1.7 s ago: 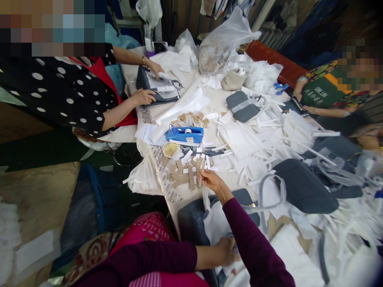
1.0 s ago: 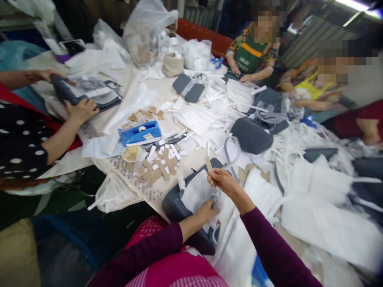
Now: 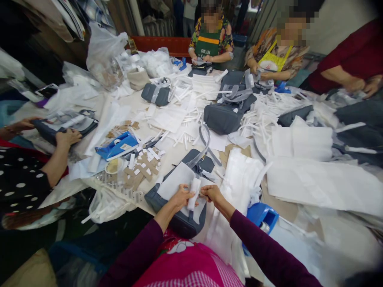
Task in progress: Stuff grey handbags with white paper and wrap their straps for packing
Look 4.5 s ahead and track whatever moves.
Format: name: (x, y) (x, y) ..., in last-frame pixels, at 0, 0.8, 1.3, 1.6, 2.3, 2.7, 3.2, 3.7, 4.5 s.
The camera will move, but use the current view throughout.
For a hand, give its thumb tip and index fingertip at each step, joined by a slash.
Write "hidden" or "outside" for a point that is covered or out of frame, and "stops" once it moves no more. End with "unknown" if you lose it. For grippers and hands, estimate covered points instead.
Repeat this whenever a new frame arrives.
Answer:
brown cardboard strip: (201, 195) (200, 197) (199, 196) (202, 196) (191, 191) (191, 192) (187, 191) (189, 192) hidden
white paper wrap: (194, 193) (194, 195) (194, 195) (194, 195) (191, 201) (191, 202) (191, 201) (190, 202) (194, 191)
left hand: (197, 192)/(188, 187) (198, 196)/(194, 189) (198, 195)/(196, 192) (197, 195)/(196, 192) (196, 198)/(193, 195) stops
right hand: (201, 192)/(202, 194) (201, 195)/(202, 194) (200, 194)/(200, 194) (202, 200)/(201, 193) (194, 188)/(194, 193) (196, 187)/(193, 189) (188, 189)/(189, 191) (195, 194)/(194, 196) (253, 197)/(248, 199)

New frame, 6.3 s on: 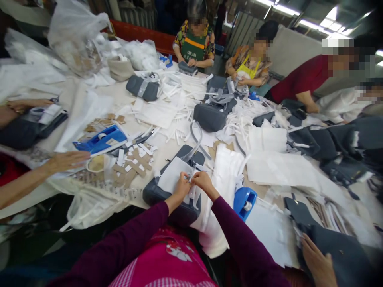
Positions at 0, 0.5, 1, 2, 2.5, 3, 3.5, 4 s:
grey strap in plastic sleeve: (196, 137) (196, 137) (196, 137) (196, 137) (195, 135) (187, 134) (187, 136) (187, 130)
right hand: (194, 181)/(192, 182) (193, 180)/(195, 180) (201, 182)/(199, 176) (193, 181)/(193, 176) (199, 137)/(200, 137) (183, 132)/(191, 134) (187, 126)/(189, 127) (188, 121)/(189, 116)

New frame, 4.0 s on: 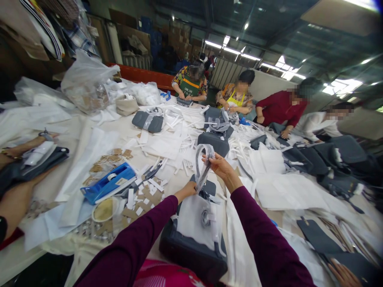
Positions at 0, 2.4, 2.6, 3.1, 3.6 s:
grey strap in plastic sleeve: (203, 163) (173, 223) (175, 215) (197, 191) (196, 184)
left hand: (198, 195)/(199, 193) (178, 223)/(179, 231) (181, 210)/(183, 213) (202, 198)/(200, 200) (197, 203)/(197, 203)
right hand: (209, 159)/(208, 153) (202, 166)/(199, 169) (203, 181)/(198, 182) (198, 217)/(196, 218) (195, 207)/(194, 209)

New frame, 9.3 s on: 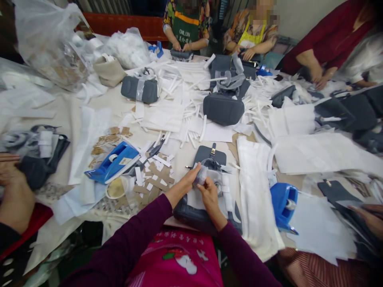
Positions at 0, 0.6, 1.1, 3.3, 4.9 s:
grey strap in plastic sleeve: (206, 174) (206, 173) (202, 180) (198, 173) hidden
white paper wrap: hidden hidden (181, 188) (198, 187) hidden

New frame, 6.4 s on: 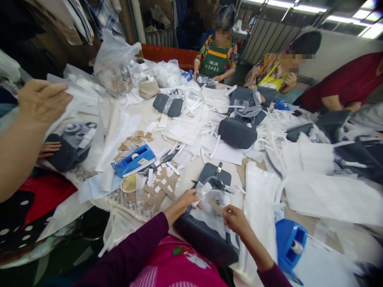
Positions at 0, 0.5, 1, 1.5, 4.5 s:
brown cardboard strip: (216, 207) (203, 206) (199, 204) (199, 201) (196, 193)
white paper wrap: (202, 195) (201, 196) (199, 193) (199, 192) (194, 200)
right hand: (222, 214)/(224, 215) (204, 206)/(202, 205) (198, 198)/(205, 202) (203, 199)/(204, 199) (202, 195)/(197, 196)

